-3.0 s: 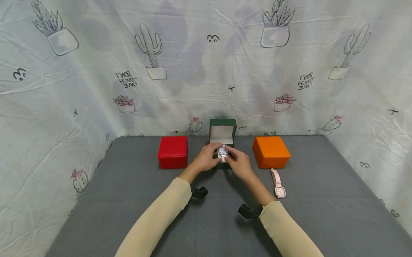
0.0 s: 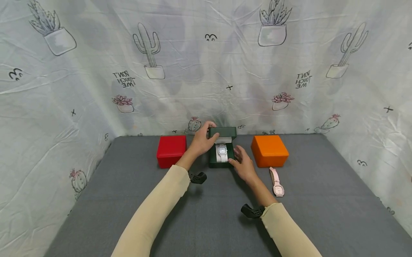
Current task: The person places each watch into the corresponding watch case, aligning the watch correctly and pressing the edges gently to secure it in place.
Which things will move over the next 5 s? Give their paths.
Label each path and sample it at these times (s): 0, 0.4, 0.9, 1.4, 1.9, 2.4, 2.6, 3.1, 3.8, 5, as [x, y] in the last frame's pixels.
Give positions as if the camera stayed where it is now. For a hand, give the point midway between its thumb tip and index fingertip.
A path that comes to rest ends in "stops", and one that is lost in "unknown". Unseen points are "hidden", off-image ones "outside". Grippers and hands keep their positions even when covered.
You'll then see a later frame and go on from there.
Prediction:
left hand: [215, 130] [219, 132] [219, 137] [220, 144] [219, 154] [219, 155] [219, 154] [230, 155] [247, 168] [265, 178]
right hand: [231, 153] [232, 153] [230, 154] [230, 151] [229, 152] [229, 151] [230, 152] [239, 156] [264, 167] [277, 185]

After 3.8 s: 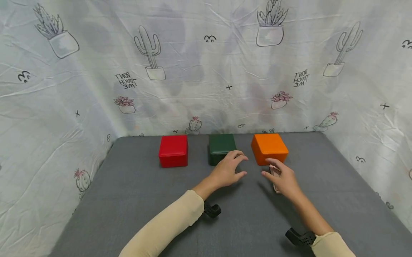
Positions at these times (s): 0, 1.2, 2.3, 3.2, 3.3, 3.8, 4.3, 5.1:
pink watch: [276, 180] [276, 181] [268, 176] [269, 175] [269, 175] [275, 174] [277, 174] [272, 181]
left hand: [246, 168] [265, 179] [267, 175] [267, 176] [267, 176] [266, 163] [266, 152] [268, 152]
right hand: [263, 167] [276, 186] [269, 182] [270, 172] [270, 171] [277, 169] [278, 169] [268, 175]

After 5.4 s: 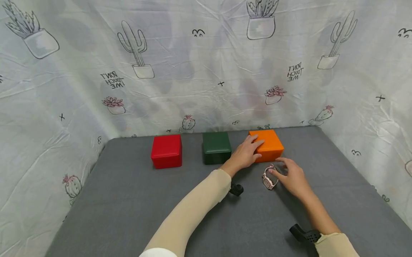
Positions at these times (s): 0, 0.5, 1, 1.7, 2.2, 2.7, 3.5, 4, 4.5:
left hand: [263, 149] [263, 150] [266, 148] [267, 145] [267, 140] [264, 129] [255, 119] [265, 133] [266, 149]
right hand: [272, 165] [278, 151] [273, 148] [273, 148] [273, 147] [272, 149] [270, 152] stops

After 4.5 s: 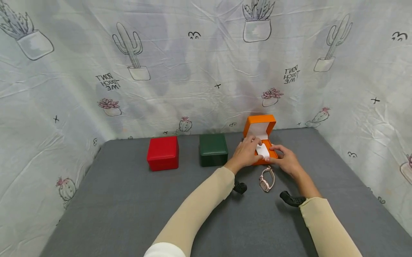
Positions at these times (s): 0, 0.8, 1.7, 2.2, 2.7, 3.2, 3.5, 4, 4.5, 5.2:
pink watch: [267, 181] [267, 181] [267, 181] [267, 181] [267, 180] [266, 178] [266, 176] [267, 167] [262, 160] [255, 158]
white watch cushion: [263, 151] [263, 148] [259, 149] [254, 155] [251, 161] [250, 163] [249, 164] [251, 161] [249, 159] [247, 158]
left hand: [262, 152] [263, 150] [260, 151] [255, 157] [251, 163] [250, 165] [250, 165] [251, 163] [250, 161] [247, 160]
right hand: [267, 153] [267, 154] [267, 153] [272, 160] [262, 177] [261, 179] [261, 176] [263, 162] [258, 153] [252, 151]

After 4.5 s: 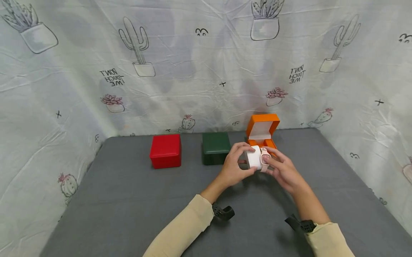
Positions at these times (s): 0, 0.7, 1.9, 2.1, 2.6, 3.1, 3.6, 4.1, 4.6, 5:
pink watch: [265, 159] [259, 157] [256, 161] [254, 159] [260, 159] [262, 156] [264, 155] [266, 153] [267, 147] [269, 146]
white watch cushion: [254, 158] [252, 157] [253, 162] [252, 159] [257, 160] [260, 158] [263, 156] [264, 154] [265, 148] [266, 148]
left hand: [254, 160] [252, 159] [253, 161] [252, 159] [255, 161] [258, 158] [261, 155] [262, 154] [263, 147] [265, 147]
right hand: [263, 152] [257, 150] [253, 155] [257, 156] [262, 157] [264, 156] [266, 154] [265, 153] [269, 147] [272, 149]

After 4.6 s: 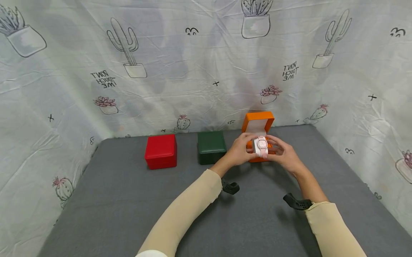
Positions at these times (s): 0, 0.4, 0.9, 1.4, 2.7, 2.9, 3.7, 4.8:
orange watch case: [259, 136] [259, 136] [259, 136] [259, 136] [259, 137] [259, 136] [261, 137] [262, 145]
left hand: [258, 146] [259, 146] [261, 144] [260, 145] [257, 143] [252, 138] [250, 117] [256, 134]

